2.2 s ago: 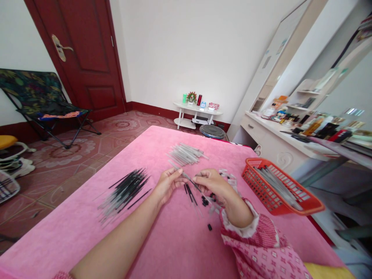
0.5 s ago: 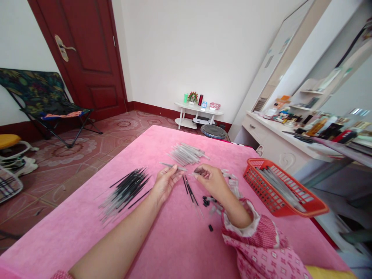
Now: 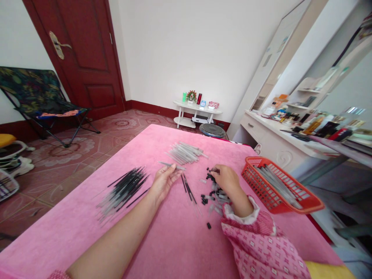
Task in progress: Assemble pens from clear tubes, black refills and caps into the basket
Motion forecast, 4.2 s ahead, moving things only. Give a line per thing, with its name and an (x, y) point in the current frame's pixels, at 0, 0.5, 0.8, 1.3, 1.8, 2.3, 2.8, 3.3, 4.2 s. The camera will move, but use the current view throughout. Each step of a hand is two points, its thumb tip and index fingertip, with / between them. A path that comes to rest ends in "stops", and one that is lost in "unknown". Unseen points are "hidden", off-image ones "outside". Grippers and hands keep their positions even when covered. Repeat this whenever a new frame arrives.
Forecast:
small black end cap: hidden hidden (214, 173) (213, 173) (193, 170) (190, 172) stops
right hand: (213, 173)/(212, 173) (218, 178)/(215, 176) (216, 176)/(215, 174) (216, 175)/(214, 175) (194, 173)/(194, 171) (191, 174)/(191, 173) (191, 174)/(192, 172) (192, 172)/(192, 178) (191, 172)/(192, 180)

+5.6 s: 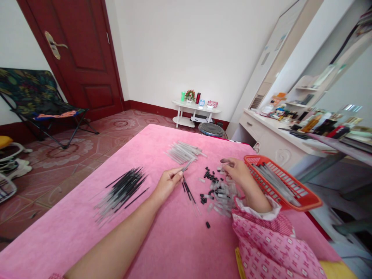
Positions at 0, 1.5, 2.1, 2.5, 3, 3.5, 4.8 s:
clear pen tube: (184, 168) (189, 177) stops
clear pen cap: hidden (205, 172) (206, 163) (207, 162) (204, 165) (199, 169) (204, 170)
left hand: (185, 173)/(189, 169) (188, 180)/(191, 180) (187, 178)/(190, 176) (186, 176)/(189, 174) (187, 177)/(189, 174) (187, 176)/(186, 184) (163, 160)/(179, 160)
right hand: (223, 167)/(219, 162) (202, 175)/(203, 172) (207, 163)/(205, 166) (208, 163)/(208, 162) (204, 166)/(205, 163) (199, 171)/(197, 169) (198, 172)/(198, 171)

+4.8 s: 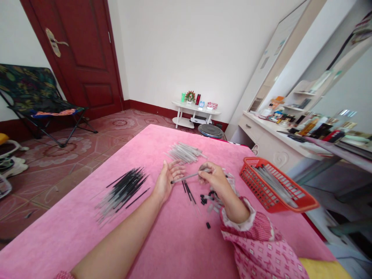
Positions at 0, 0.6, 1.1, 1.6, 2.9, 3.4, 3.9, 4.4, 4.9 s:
clear pen tube: (188, 177) (273, 168) hidden hidden hidden hidden hidden hidden hidden
black pen refill: hidden hidden (188, 189) hidden (189, 187) (193, 174) (188, 178) (192, 176) hidden
left hand: (164, 160)/(180, 161) (160, 161)/(174, 161) (158, 160)/(170, 162) (159, 160)/(171, 163) (169, 162)/(170, 164) (166, 161)/(167, 162) (165, 161)/(166, 162) (173, 164)/(174, 166) (172, 165)/(172, 165)
right hand: (199, 173)/(199, 172) (284, 172)/(282, 172) (203, 167)/(198, 164) (179, 164)/(180, 163) (199, 194)/(198, 195) (200, 181)/(197, 183) (199, 187)/(196, 190) (202, 178)/(198, 181) (202, 176)/(200, 177)

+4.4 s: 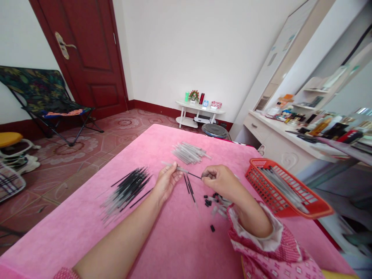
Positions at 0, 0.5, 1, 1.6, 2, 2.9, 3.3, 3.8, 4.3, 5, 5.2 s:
small black end cap: hidden hidden (207, 192) (196, 171) (195, 172) (194, 171) (195, 173) (195, 173) (191, 175) (186, 177) (179, 183)
left hand: (177, 165)/(178, 166) (177, 165)/(177, 166) (177, 165)/(176, 166) (181, 167)/(181, 167) (182, 168)/(183, 169) (182, 169)/(182, 168) (183, 169)/(183, 169) (183, 169)/(182, 168) (183, 170)/(182, 169) (181, 168)/(183, 164) (180, 166)/(185, 164)
right hand: (207, 179)/(203, 182) (207, 178)/(205, 178) (210, 198)/(208, 197) (198, 173)/(197, 172) (197, 174)/(196, 173) (195, 174)/(195, 173) (197, 171)/(197, 180) (195, 174)/(196, 178) (194, 174)/(195, 178) (231, 176)/(228, 175) unknown

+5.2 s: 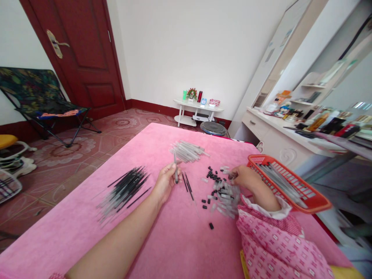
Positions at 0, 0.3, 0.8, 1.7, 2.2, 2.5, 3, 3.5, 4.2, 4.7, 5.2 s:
clear pen tube: (176, 167) (178, 168) (178, 167) (191, 171) (192, 174) (191, 175) (192, 170) (197, 167) (279, 171) hidden hidden
clear pen cap: hidden (230, 175) (226, 169) (210, 162) (204, 168) (203, 169) (202, 162) (211, 160) hidden hidden hidden
left hand: (177, 164)/(182, 162) (178, 165)/(184, 164) (179, 166)/(184, 166) (189, 175)/(192, 171) (191, 177)/(192, 183) (189, 177)/(192, 180) (188, 170)/(193, 180) (177, 164)/(185, 167) (178, 163)/(188, 169) (173, 162)/(181, 166) (170, 160)/(181, 166)

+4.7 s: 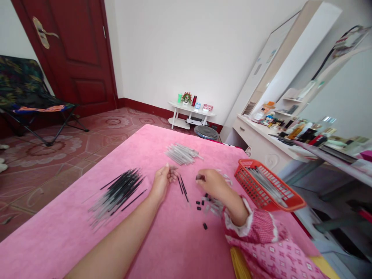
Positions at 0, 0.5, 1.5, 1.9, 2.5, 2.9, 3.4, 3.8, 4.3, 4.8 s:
clear pen tube: hidden hidden (162, 161) (160, 164) (164, 164) (167, 164) (166, 164) (165, 165) (169, 168) (169, 169)
small bunch of clear tubes: hidden (181, 157) (177, 160) (175, 165) (180, 163) stops
left hand: (171, 164)/(178, 168) (168, 163)/(177, 168) (161, 161)/(169, 165) (157, 161)/(166, 164) (170, 164)/(176, 170) (171, 164)/(175, 167) (168, 162)/(170, 165) (166, 162)/(168, 165) (173, 165)/(175, 169) (172, 166)/(172, 167)
right hand: (199, 182)/(197, 182) (191, 165)/(184, 160) (170, 171)/(168, 161) (184, 172)/(182, 171) (188, 172)/(190, 173) (185, 186)/(189, 185) (197, 197)/(196, 198) (198, 195)/(199, 199) (200, 193)/(201, 197) (219, 173)/(217, 172)

